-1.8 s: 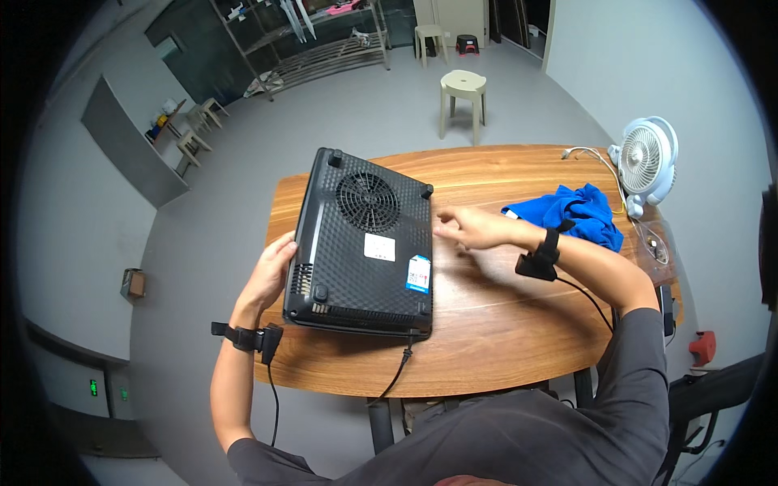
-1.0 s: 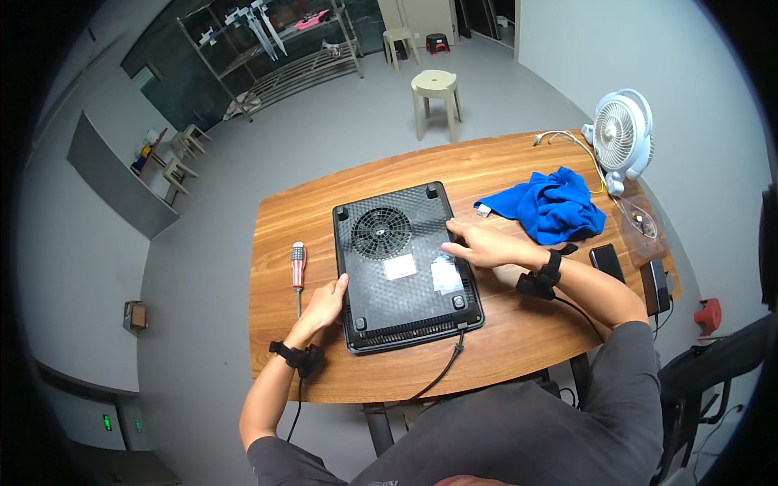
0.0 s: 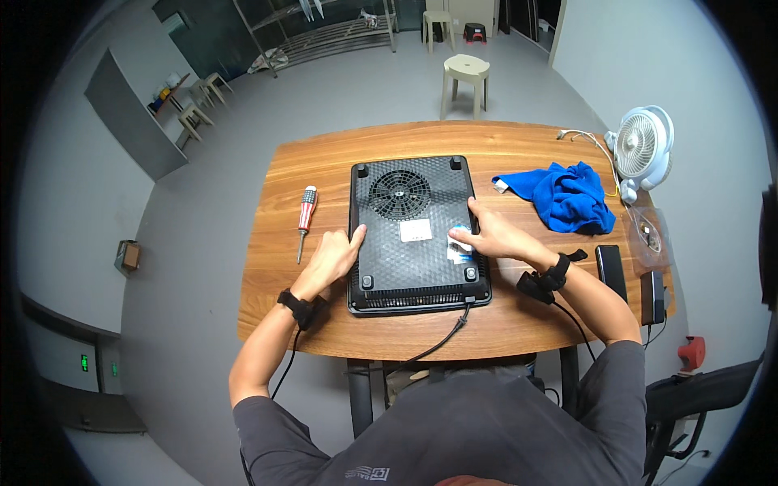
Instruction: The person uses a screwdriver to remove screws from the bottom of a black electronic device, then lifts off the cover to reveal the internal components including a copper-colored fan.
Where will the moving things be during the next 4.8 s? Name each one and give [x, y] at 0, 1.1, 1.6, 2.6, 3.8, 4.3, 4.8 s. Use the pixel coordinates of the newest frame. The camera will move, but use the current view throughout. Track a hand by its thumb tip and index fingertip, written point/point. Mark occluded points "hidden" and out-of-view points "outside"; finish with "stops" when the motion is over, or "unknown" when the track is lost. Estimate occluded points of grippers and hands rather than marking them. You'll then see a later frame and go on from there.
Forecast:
red and white screwdriver: [306, 214] [307, 211] [336, 190] [519, 290] [521, 296] [515, 305] [520, 299]
left hand: [364, 228]/[346, 250] [310, 217]/[295, 210] [342, 195]/[333, 196] [509, 282]/[502, 257] [501, 284]/[493, 265] [493, 288]/[483, 272] [486, 281]/[481, 266]
right hand: [451, 235]/[472, 203] [452, 229]/[468, 205] [448, 225]/[466, 209] [495, 263]/[512, 239] [498, 277]/[509, 248] [473, 272]/[507, 253] [489, 281]/[494, 257]

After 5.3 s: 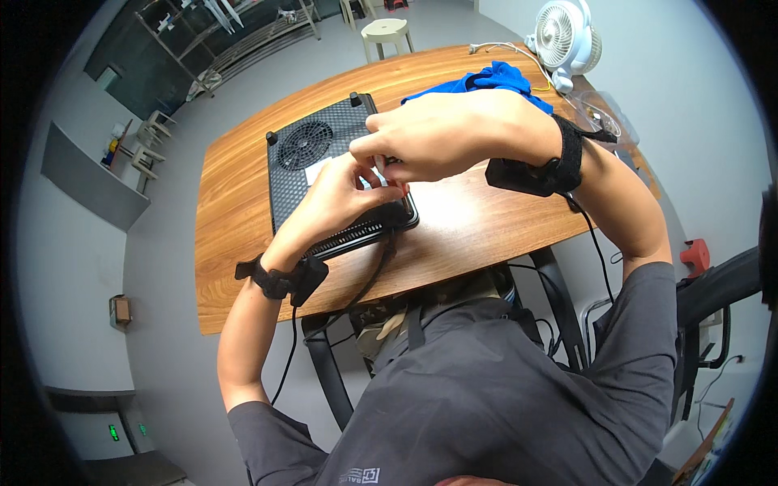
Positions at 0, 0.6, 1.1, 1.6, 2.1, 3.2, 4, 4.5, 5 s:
right hand: [388, 176]/[380, 159] [389, 182]/[380, 158] [391, 166]/[384, 145] [383, 174]/[382, 151] [385, 166]/[377, 138] [386, 157]/[384, 133] [387, 165]/[390, 131] [392, 169]/[384, 140] [399, 165]/[395, 142]

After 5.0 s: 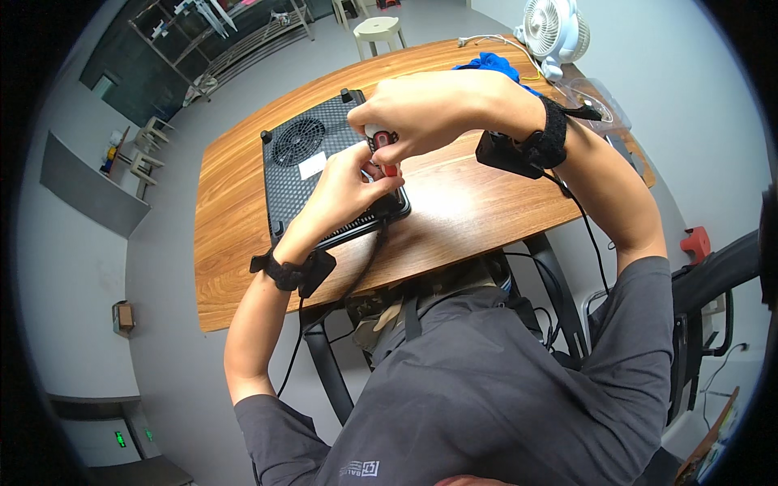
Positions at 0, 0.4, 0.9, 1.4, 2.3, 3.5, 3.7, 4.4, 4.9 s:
red and white screwdriver: [385, 154] [383, 149] [370, 116] [290, 155] [243, 230] [244, 223] [246, 228] [246, 232] [244, 234]
left hand: [402, 184]/[388, 167] [393, 190]/[388, 166] [365, 193]/[364, 184] [255, 243]/[253, 239] [262, 253]/[259, 239] [265, 234]/[260, 226] stops
right hand: [385, 154]/[381, 133] [378, 149]/[380, 121] [356, 112]/[365, 84] [277, 156]/[287, 125] [236, 233]/[240, 208] [231, 237]/[236, 215] [225, 229]/[239, 208] [227, 226]/[237, 212] [225, 233]/[237, 213]

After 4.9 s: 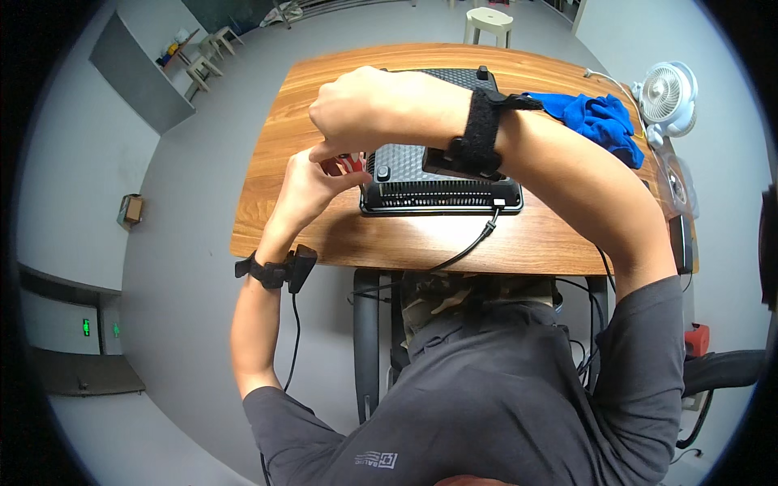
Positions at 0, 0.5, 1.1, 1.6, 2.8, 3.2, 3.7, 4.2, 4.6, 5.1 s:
right hand: [328, 152]/[347, 136] [335, 158]/[343, 141] [332, 159]/[347, 137] [333, 160]/[343, 139] [346, 161]/[346, 136] [344, 159]/[335, 135] [336, 157]/[328, 136] [337, 159]/[324, 145] [330, 169]/[323, 145] [341, 152]/[331, 136]

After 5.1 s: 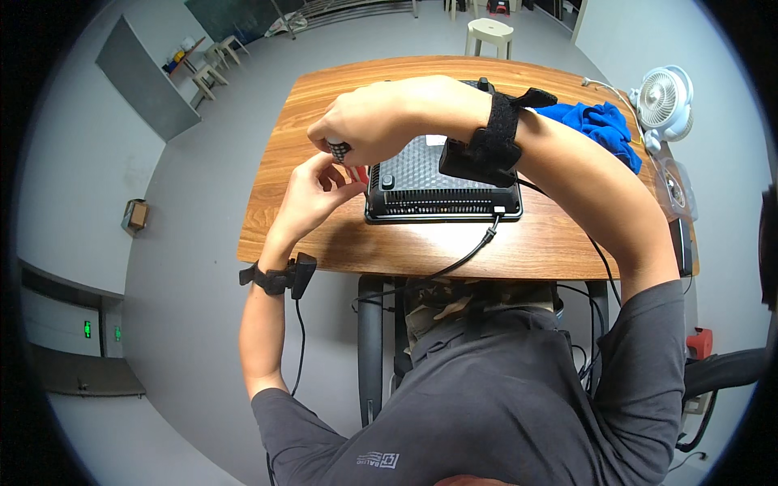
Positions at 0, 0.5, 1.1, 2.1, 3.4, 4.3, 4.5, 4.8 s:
red and white screwdriver: [349, 164] [347, 161] [346, 162] [360, 145] [367, 151] stops
left hand: [362, 186]/[352, 173] [364, 183]/[355, 167] [358, 182]/[350, 171] [364, 211]/[361, 213] stops
right hand: [346, 162]/[337, 147] [346, 162]/[343, 140] [355, 156]/[335, 142] [363, 135]/[348, 116] [372, 152]/[364, 134] [374, 152]/[372, 136] stops

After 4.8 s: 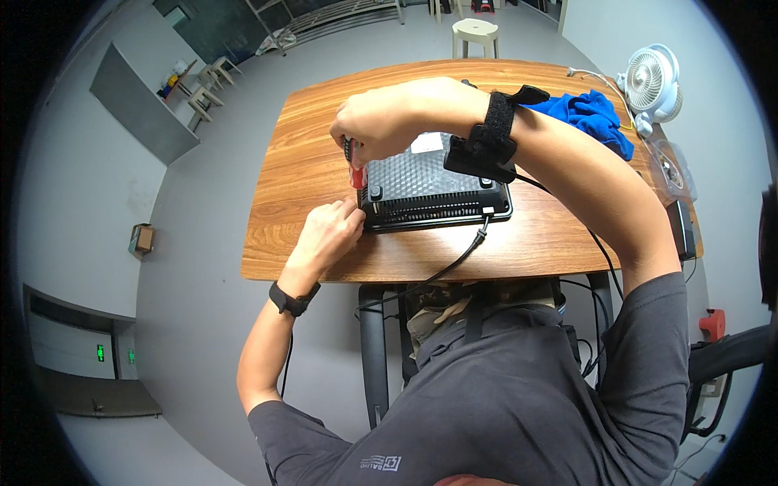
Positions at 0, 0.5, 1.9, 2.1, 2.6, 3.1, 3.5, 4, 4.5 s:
red and white screwdriver: [354, 166] [356, 165] [359, 129] [374, 104] [482, 40] [503, 33] [493, 40] [494, 49] [491, 53]
left hand: [359, 221]/[356, 221] [358, 223]/[356, 226] [343, 185]/[345, 169] [371, 156]/[375, 151] [443, 146]/[446, 113] [455, 167]/[463, 124] [457, 176]/[470, 133] [457, 180]/[474, 138] [457, 182]/[473, 140]
right hand: [361, 164]/[360, 148] [362, 166]/[361, 149] [359, 127]/[358, 108] [368, 96]/[376, 76] [465, 23]/[475, 27] [492, 22]/[501, 31] [482, 35]/[493, 38] [483, 51]/[496, 48] [480, 53]/[492, 51]

